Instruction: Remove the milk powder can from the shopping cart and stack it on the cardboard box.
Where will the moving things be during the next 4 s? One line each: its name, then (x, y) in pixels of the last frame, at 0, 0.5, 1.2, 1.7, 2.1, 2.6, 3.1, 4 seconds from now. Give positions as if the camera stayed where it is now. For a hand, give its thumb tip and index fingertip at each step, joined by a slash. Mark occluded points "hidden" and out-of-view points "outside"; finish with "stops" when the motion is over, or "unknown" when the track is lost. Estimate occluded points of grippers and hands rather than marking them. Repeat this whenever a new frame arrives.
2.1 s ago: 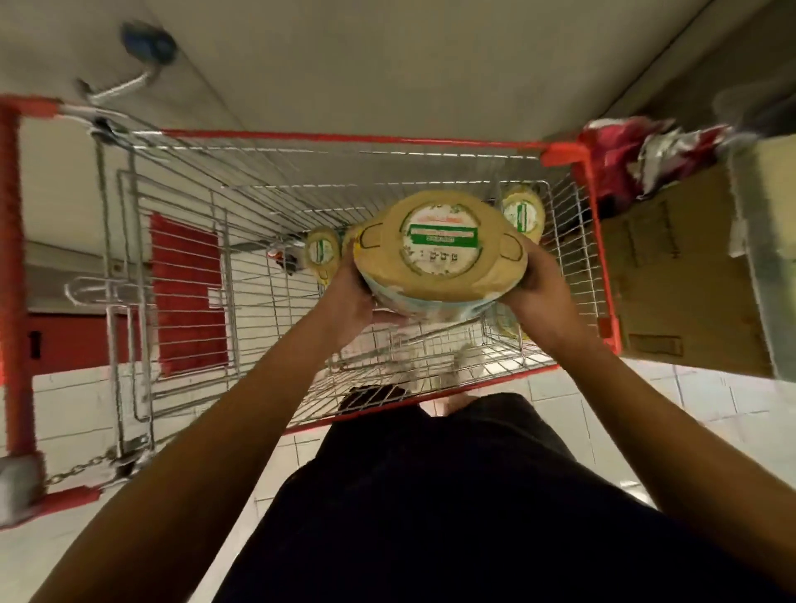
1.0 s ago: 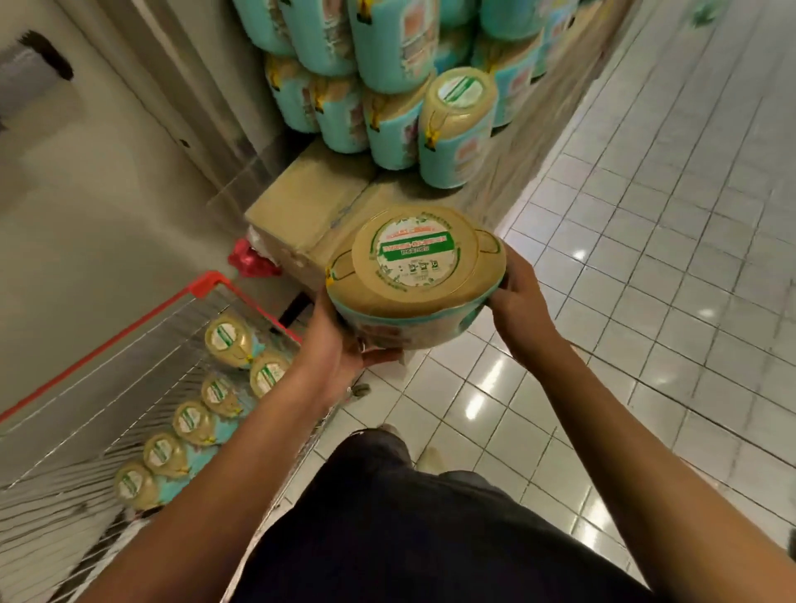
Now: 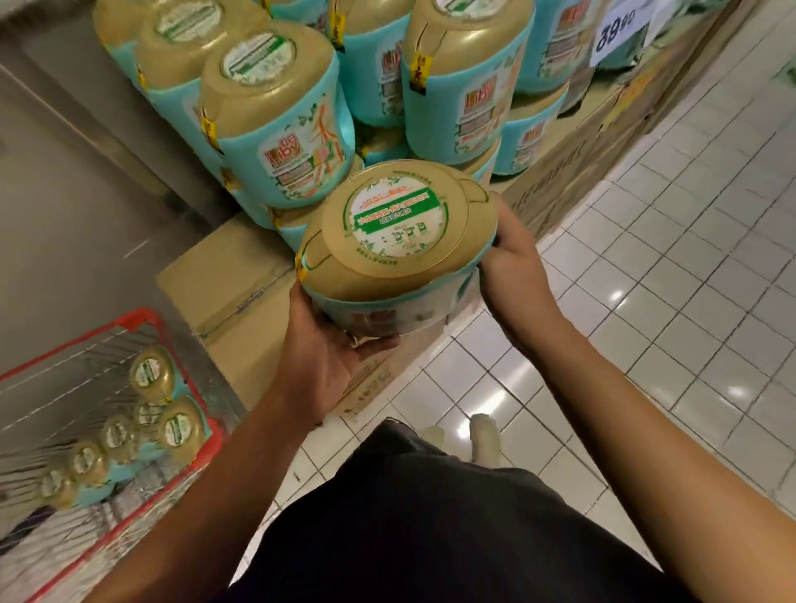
teal milk powder can with gold lid: (397, 249) (357, 184) (344, 167) (335, 167) (359, 170) (359, 170) hidden hidden
left hand: (307, 273)/(351, 265) (278, 224)/(313, 209) (283, 215)/(318, 214) (288, 237)/(302, 240) (254, 352)/(279, 335) outside outside outside
right hand: (456, 242)/(447, 195) (432, 169)/(425, 152) (391, 201)/(400, 158) (396, 205)/(402, 165) (357, 273)/(345, 261) (91, 579)/(95, 582) outside outside

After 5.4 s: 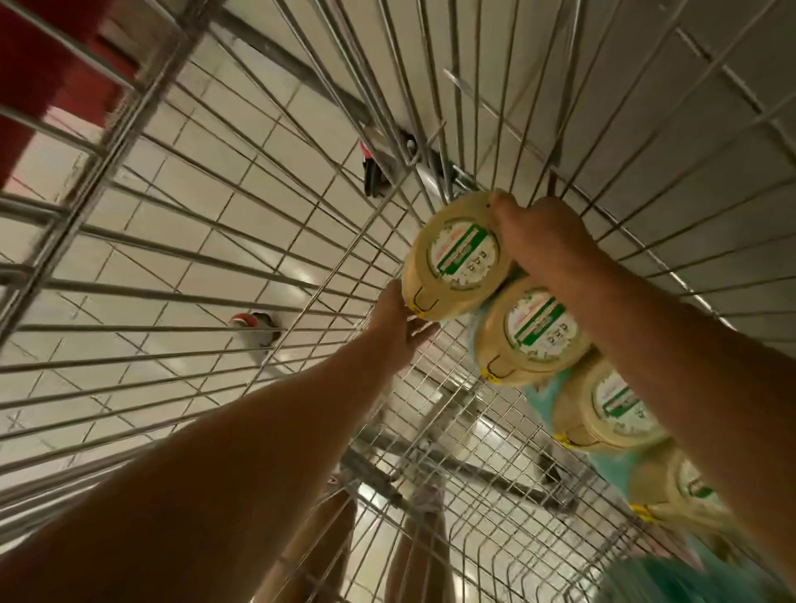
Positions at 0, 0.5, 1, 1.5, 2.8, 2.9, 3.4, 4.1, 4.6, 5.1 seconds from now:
teal milk powder can with gold lid: (455, 257) (429, 272) (448, 357) hidden hidden hidden hidden hidden hidden hidden
left hand: (415, 284)/(426, 288) (394, 287)/(420, 288) (348, 312)/(410, 339) unknown
right hand: (498, 189)/(513, 220) (463, 180)/(479, 226) (626, 251)/(511, 287) unknown

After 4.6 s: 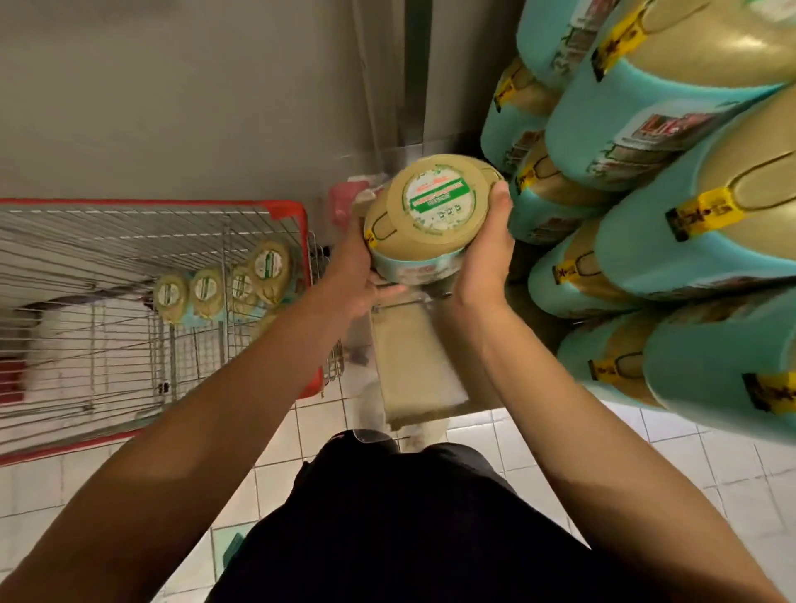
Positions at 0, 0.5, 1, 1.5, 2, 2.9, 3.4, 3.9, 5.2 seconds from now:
teal milk powder can with gold lid: (430, 218) (426, 144) (426, 130) (425, 149) stops
left hand: (367, 208)/(401, 226) (360, 148)/(390, 164) (356, 127)/(394, 149) (342, 199)/(365, 212) (303, 304)/(322, 306) outside/(67, 592) outside outside (177, 311)/(189, 309)
right hand: (494, 188)/(458, 189) (482, 103)/(449, 121) (481, 88)/(446, 110) (478, 202)/(455, 214) (449, 331)/(425, 338) (214, 483)/(191, 527) (64, 493)/(58, 523) (52, 366)/(46, 387) (154, 284)/(177, 284)

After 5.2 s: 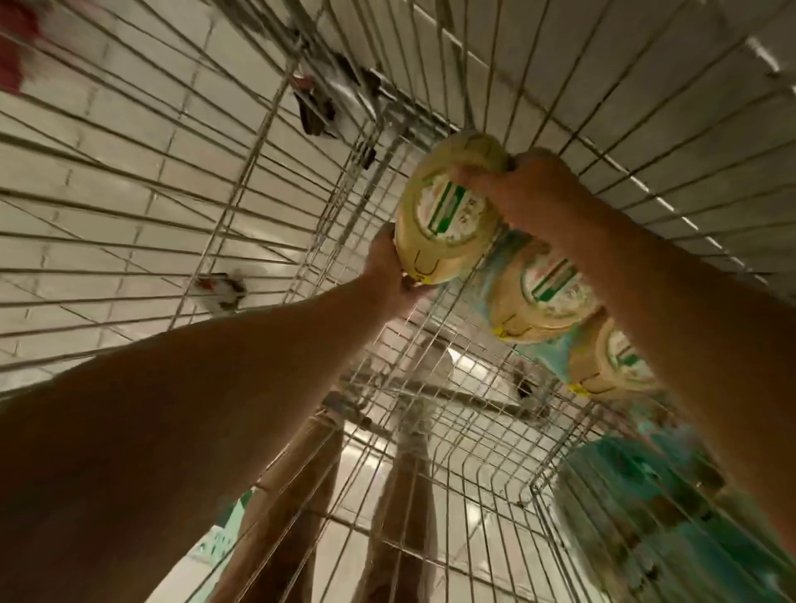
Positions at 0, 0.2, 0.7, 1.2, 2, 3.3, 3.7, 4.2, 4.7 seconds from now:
teal milk powder can with gold lid: (450, 209) (435, 204) (424, 243) hidden hidden hidden hidden hidden hidden
left hand: (406, 226)/(426, 234) (385, 217)/(411, 229) (294, 229)/(370, 244) unknown
right hand: (449, 165)/(477, 190) (439, 155)/(469, 183) (500, 215)/(502, 255) unknown

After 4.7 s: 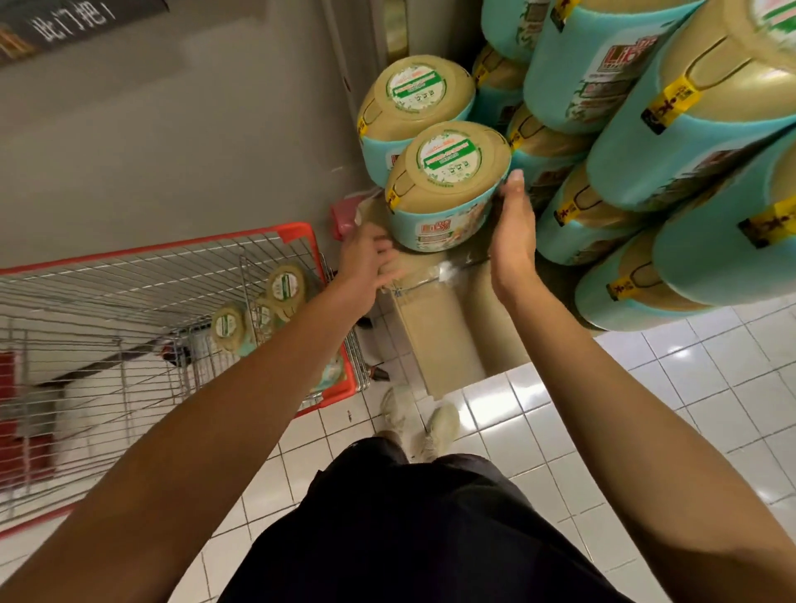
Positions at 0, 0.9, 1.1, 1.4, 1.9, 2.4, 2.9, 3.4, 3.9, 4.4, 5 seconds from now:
teal milk powder can with gold lid: (231, 328) (231, 328) (231, 328) (231, 328) (231, 328) (231, 328) (218, 327) (189, 339) (127, 354) (31, 345) (23, 365)
left hand: (379, 225)/(389, 232) (105, 373)/(121, 371) (69, 389)/(87, 387) (75, 387)/(103, 388) (169, 373)/(178, 374) (224, 359)/(231, 360) (230, 342)/(245, 341) (195, 350)/(217, 349) (140, 367)/(176, 363) (51, 356)/(101, 350) (37, 346)/(92, 349)
right hand: (515, 173)/(493, 177) (198, 334)/(193, 335) (139, 349)/(133, 351) (127, 338)/(125, 340) (186, 319)/(182, 325) (229, 303)/(242, 302) (225, 300)/(243, 310) (206, 312)/(215, 326) (155, 320)/(143, 329) (68, 326)/(86, 324) (65, 364)/(97, 341)

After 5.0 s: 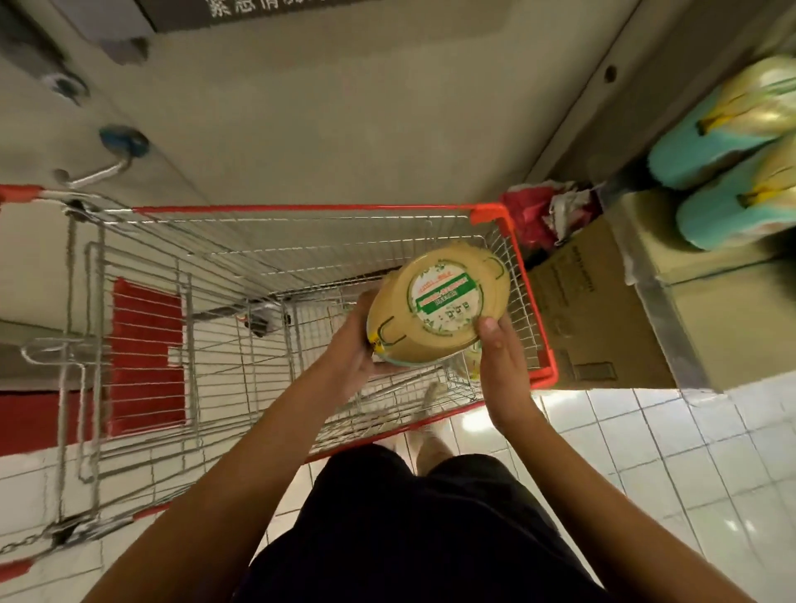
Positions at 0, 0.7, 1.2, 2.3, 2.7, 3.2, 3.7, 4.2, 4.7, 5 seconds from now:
teal milk powder can with gold lid: (438, 305) (771, 373) outside outside outside outside outside hidden hidden hidden
left hand: (375, 290)/(405, 300) (686, 325)/(711, 348) (763, 311)/(777, 320) (720, 255)/(717, 254) (720, 276)/(720, 281) (652, 366)/(654, 370) (500, 364)/(509, 367) (394, 325)/(402, 329) (382, 332)/(389, 334) (387, 332)/(395, 337)
right hand: (481, 310)/(463, 292) outside/(788, 365) outside outside outside (760, 386)/(735, 382) (588, 352)/(575, 360) (423, 294)/(421, 298) (392, 292)/(405, 287) (393, 283)/(411, 278)

